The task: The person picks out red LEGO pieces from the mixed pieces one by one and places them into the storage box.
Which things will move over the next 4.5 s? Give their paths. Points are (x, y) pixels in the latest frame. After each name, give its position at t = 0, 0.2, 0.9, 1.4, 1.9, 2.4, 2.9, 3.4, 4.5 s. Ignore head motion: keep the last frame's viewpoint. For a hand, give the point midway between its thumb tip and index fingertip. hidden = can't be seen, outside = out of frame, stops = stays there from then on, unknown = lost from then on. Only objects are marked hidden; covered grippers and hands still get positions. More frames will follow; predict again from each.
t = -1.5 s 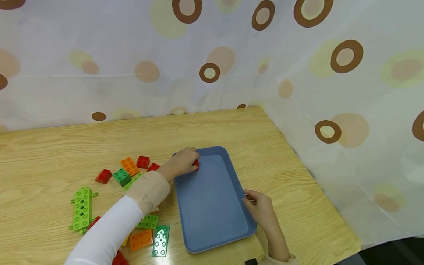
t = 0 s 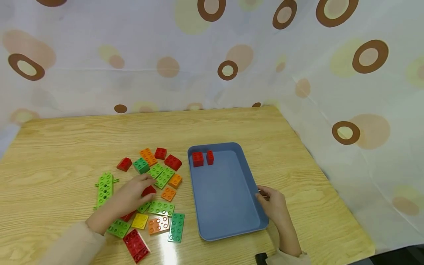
red square brick: (149, 192) (149, 192) (149, 191) (158, 182) (179, 173) (203, 172) (206, 176) (205, 178) (203, 178)
left hand: (164, 186) (163, 187) (161, 188) (169, 180) (190, 171) (211, 172) (214, 176) (212, 179) (188, 158)

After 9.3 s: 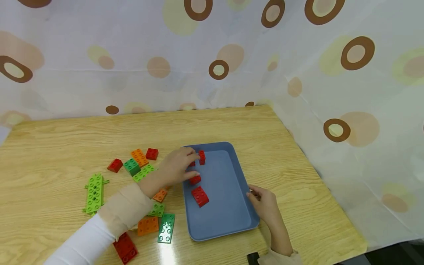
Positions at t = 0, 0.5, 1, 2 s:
left hand: (205, 166) (183, 152) (171, 154) (166, 156)

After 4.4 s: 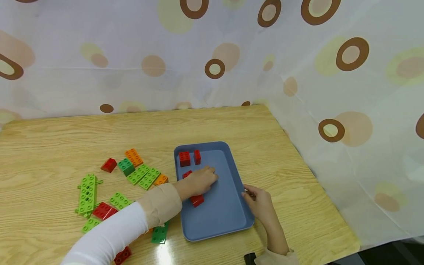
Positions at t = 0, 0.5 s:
left hand: (217, 181) (217, 171)

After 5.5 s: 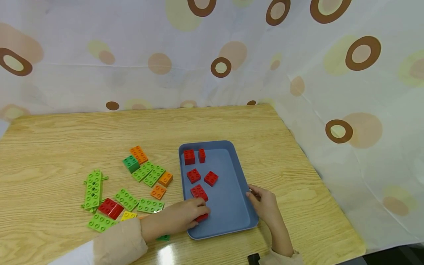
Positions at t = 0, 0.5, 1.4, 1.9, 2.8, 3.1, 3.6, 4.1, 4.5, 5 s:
long red brick: (120, 247) (120, 247) (120, 247) (120, 247) (120, 247) (119, 246) (121, 246) (123, 246) (134, 232) (160, 219)
left hand: (209, 216) (208, 218) (189, 195) (156, 194) (146, 225) (149, 231) (149, 236) (149, 236) (157, 227) (176, 219)

